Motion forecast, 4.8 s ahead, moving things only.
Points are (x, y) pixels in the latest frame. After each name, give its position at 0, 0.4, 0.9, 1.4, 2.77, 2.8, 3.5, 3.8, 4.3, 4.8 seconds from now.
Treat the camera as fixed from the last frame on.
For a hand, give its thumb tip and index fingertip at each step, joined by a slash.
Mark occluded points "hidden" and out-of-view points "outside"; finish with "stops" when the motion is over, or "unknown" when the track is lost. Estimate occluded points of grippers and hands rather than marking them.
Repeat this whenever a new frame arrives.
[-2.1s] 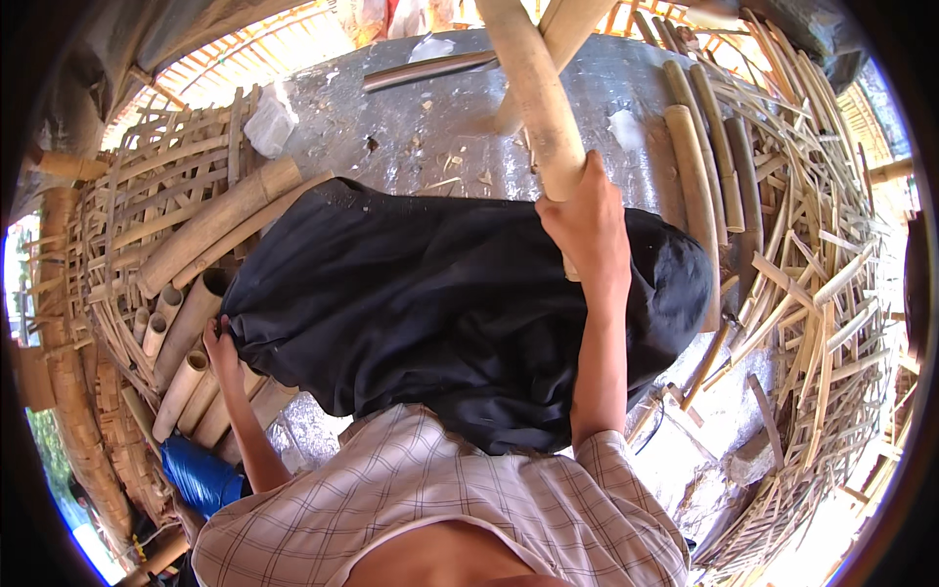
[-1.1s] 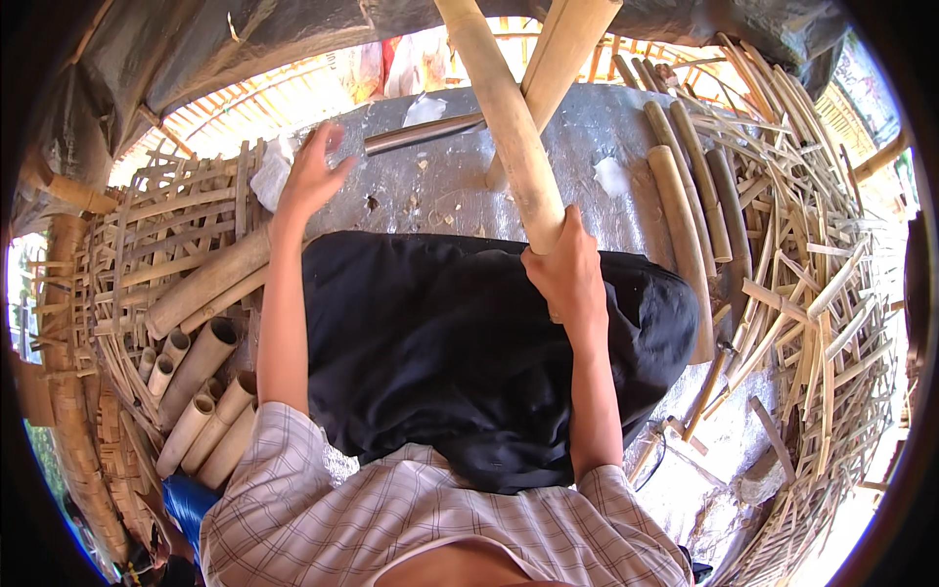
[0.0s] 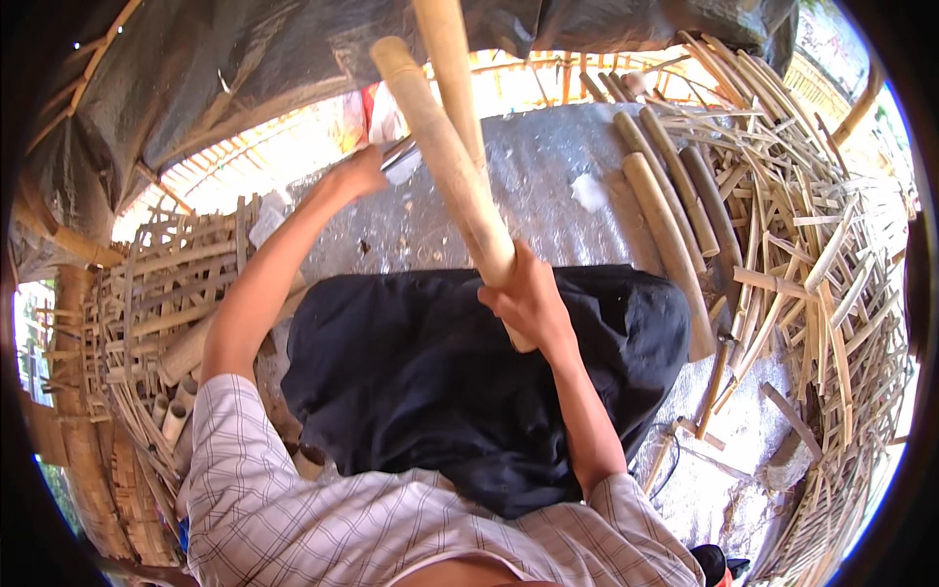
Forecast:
bamboo pole mallet: (459, 183) (463, 192) (470, 205) (440, 226) (445, 202) (445, 203) (510, 179) (509, 37) (470, 45) (481, 35)
split hollow bamboo tube: (453, 81) (459, 91) (485, 114) (455, 106) (465, 112) (465, 112) (521, 102) (479, 116) (500, 121) (502, 122)
metal machete: (399, 157) (397, 155) (406, 190) (415, 153) (394, 189) (395, 190) (480, 209) (455, 209) (469, 212) (464, 208)
left hand: (376, 176)/(374, 167) (374, 184)/(364, 177) (382, 219)/(374, 197) (384, 206)/(387, 189) (380, 211)/(371, 197) (384, 212)/(373, 200) (499, 230)/(493, 227) (479, 245)/(474, 238) stops
right hand: (489, 284)/(509, 258) (482, 293)/(493, 269) (478, 288)/(467, 290) (460, 315)/(446, 303) (453, 314)/(443, 292) (458, 312)/(450, 290) (566, 285)/(581, 238) (593, 206)/(612, 157) (573, 203)/(580, 157) (578, 208)/(583, 152)

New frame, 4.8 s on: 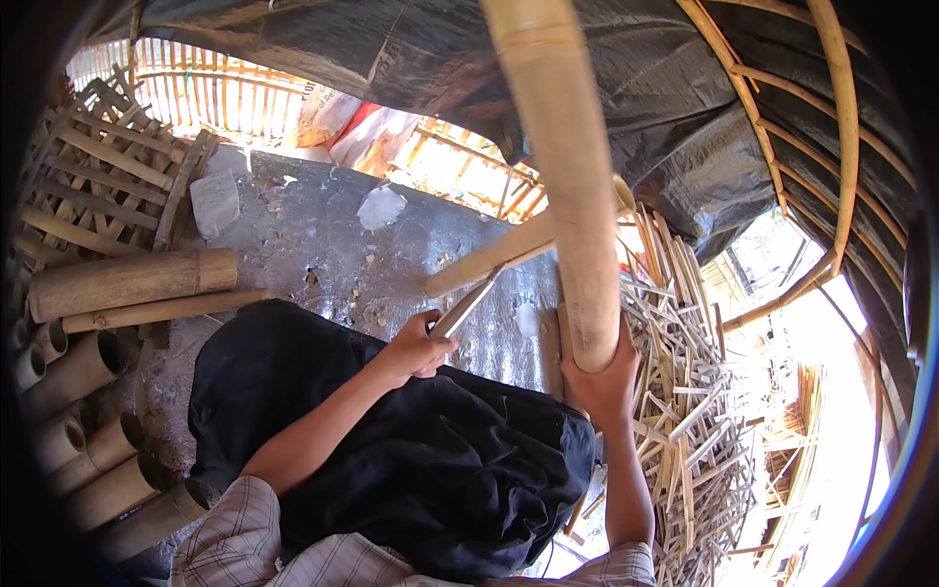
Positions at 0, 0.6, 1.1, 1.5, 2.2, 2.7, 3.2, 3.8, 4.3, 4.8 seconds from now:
bamboo pole mallet: (577, 179) (555, 182) (592, 192) (495, 256) (569, 172) (501, 199) (489, 189) (506, 181) (496, 221) (500, 268)
split hollow bamboo tube: (521, 244) (511, 234) (491, 188) (498, 172) (509, 227) (555, 195) (494, 142) (462, 216) (495, 157) (495, 173)
metal machete: (464, 307) (456, 302) (436, 283) (434, 283) (450, 297) (451, 295) (425, 279) (427, 281) (431, 280) (435, 286)
left hand: (457, 345)/(452, 331) (447, 341)/(443, 329) (436, 327)/(428, 319) (434, 327)/(426, 318) (444, 342)/(441, 329) (444, 345)/(436, 334) (428, 329)/(415, 319) (428, 330)/(422, 322) (431, 332)/(420, 322) (440, 327)/(438, 314)
right hand: (571, 356)/(591, 315) (562, 351)/(584, 317) (559, 364)/(583, 325) (561, 385)/(576, 348) (560, 373)/(577, 334) (570, 386)/(596, 348) (557, 366)/(583, 321) (567, 358)/(592, 326) (595, 351)/(617, 327) (593, 391)/(614, 368)

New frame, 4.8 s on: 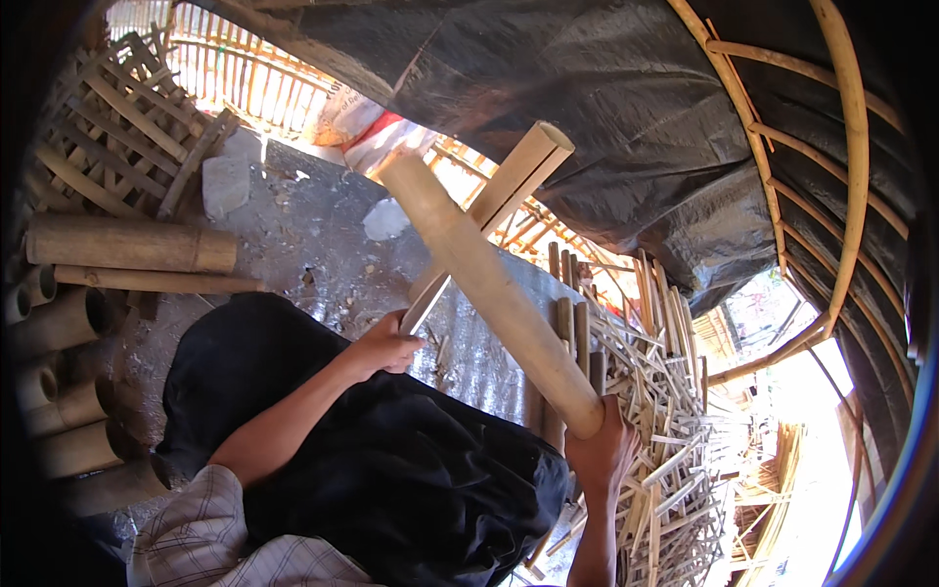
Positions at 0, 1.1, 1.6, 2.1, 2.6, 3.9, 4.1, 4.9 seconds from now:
bamboo pole mallet: (493, 293) (504, 300) (512, 339) (473, 350) (470, 319) (476, 294) (553, 240) (464, 297)
split hollow bamboo tube: (500, 198) (547, 263) (546, 336) (534, 324) (514, 248) (502, 229) (481, 219) (490, 208)
metal machete: (425, 302) (448, 327) (456, 353) (439, 354) (427, 320) (429, 310) (425, 292) (416, 300)
left hand: (426, 344)/(425, 331) (434, 363)/(435, 349) (437, 381)/(431, 363) (430, 380)/(429, 364) (431, 349)/(421, 346) (428, 342)/(420, 336) (421, 331)/(408, 331) (419, 335)/(415, 326)
right hand: (571, 425)/(595, 404) (519, 467)/(534, 431) (500, 472)/(516, 450) (473, 474)/(493, 455) (481, 442)/(503, 419) (503, 426)/(519, 402) (508, 400)/(525, 377) (475, 426)/(488, 401)

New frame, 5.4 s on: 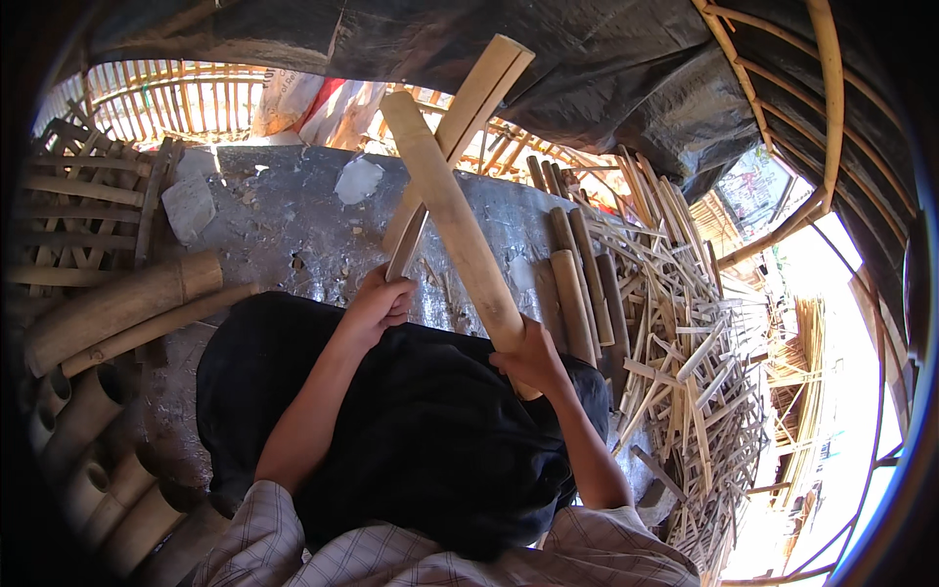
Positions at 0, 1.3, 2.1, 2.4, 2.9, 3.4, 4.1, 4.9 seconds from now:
bamboo pole mallet: (458, 235) (464, 223) (453, 238) (507, 180) (441, 215) (460, 242) (485, 218) (510, 233)
split hollow bamboo tube: (459, 129) (464, 121) (456, 126) (461, 177) (518, 195) (528, 243) (550, 205) (554, 236)
metal machete: (406, 245) (403, 245) (402, 243) (420, 254) (425, 283) (438, 297) (453, 300) (454, 312)
left hand: (415, 286)/(406, 276) (407, 283)/(394, 288) (407, 282)/(388, 294) (418, 297)/(400, 307) (428, 312)/(409, 317) (430, 326)/(415, 323) (452, 333)/(441, 328) (445, 348)/(432, 347)
right hand: (497, 357)/(508, 331) (506, 367)/(515, 329) (496, 353)/(511, 325) (529, 347)/(547, 312) (518, 350)/(537, 314) (474, 362)/(490, 339) (479, 362)/(489, 337) (482, 360)/(485, 342)

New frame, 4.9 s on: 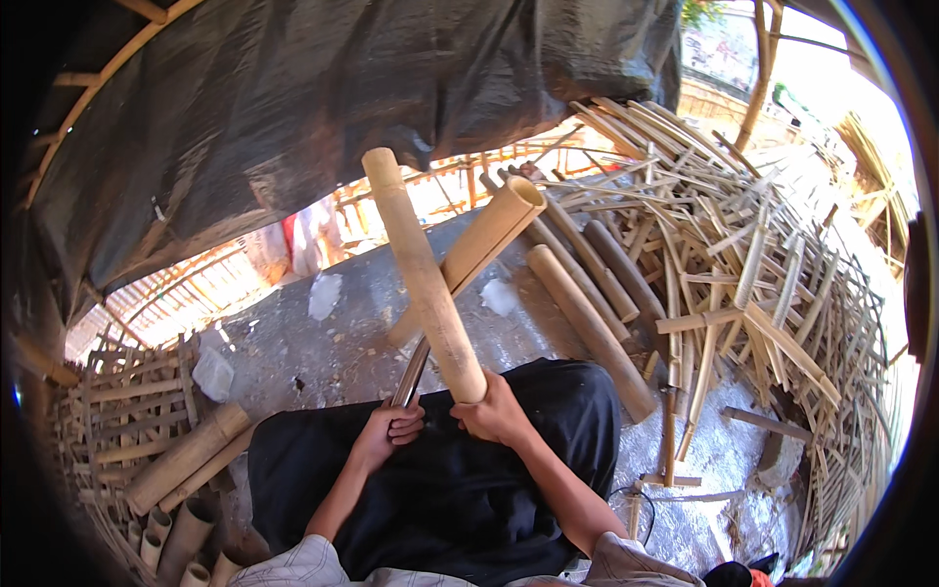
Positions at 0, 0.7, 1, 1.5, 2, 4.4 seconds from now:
bamboo pole mallet: (423, 279) (351, 315) (350, 329) (343, 342) (348, 334) (376, 286)
split hollow bamboo tube: (472, 252) (337, 236) (322, 248) (308, 267) (304, 259) (389, 225)
metal machete: (411, 374) (358, 377) (353, 384) (353, 379) (349, 373) (365, 339)
left hand: (415, 410)/(406, 413) (377, 410)/(372, 373) (362, 367)/(366, 366) (357, 380)/(365, 395) (362, 374)/(369, 388) (376, 375)/(368, 366)
right hand: (454, 407)/(457, 388) (428, 430)/(431, 394) (432, 440)/(435, 403) (431, 444)/(434, 407) (441, 433)/(446, 400) (440, 396)/(443, 374)

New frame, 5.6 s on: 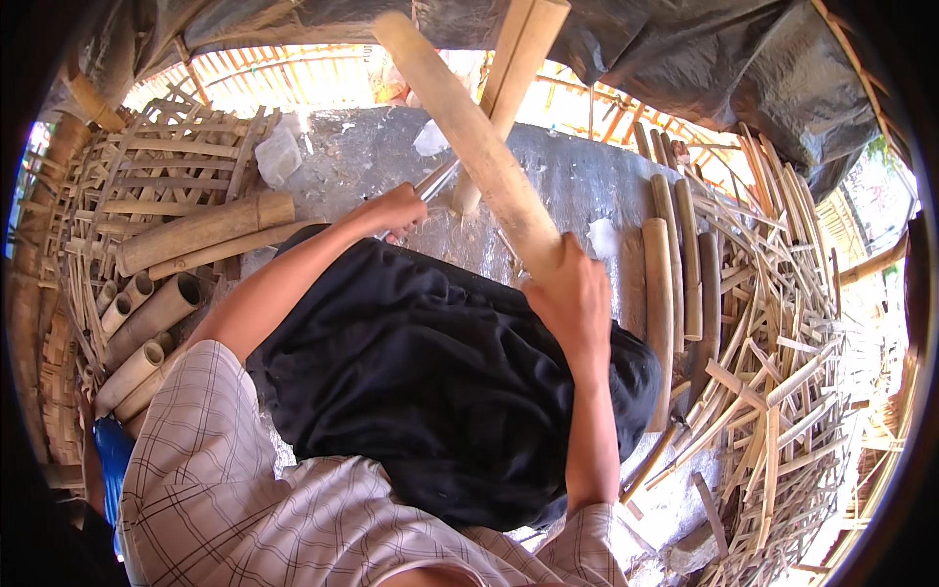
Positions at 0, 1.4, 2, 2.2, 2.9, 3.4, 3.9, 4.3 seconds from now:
bamboo pole mallet: (481, 154) (425, 186) (428, 216) (412, 212) (447, 192) (437, 182) stops
split hollow bamboo tube: (506, 91) (466, 85) (507, 138) (460, 87) (558, 233) (582, 157) (549, 190) (544, 188)
metal machete: (433, 183) (422, 218) (474, 210) (466, 185) (492, 235) (503, 186) (488, 215) (485, 211)
left hand: (420, 217)/(414, 215) (437, 241)/(432, 230) (457, 251)/(461, 244) (472, 217)/(464, 211) (469, 255)/(466, 246) (503, 219)/(498, 213) (466, 235)/(459, 229) (470, 235)/(471, 223)
right hand: (545, 276)/(564, 252) (509, 307)/(527, 279) (489, 330)/(509, 301) (485, 330)/(501, 302) (491, 326)/(510, 304) (489, 325)/(509, 296) (477, 327)/(494, 298) (483, 323)/(502, 295)

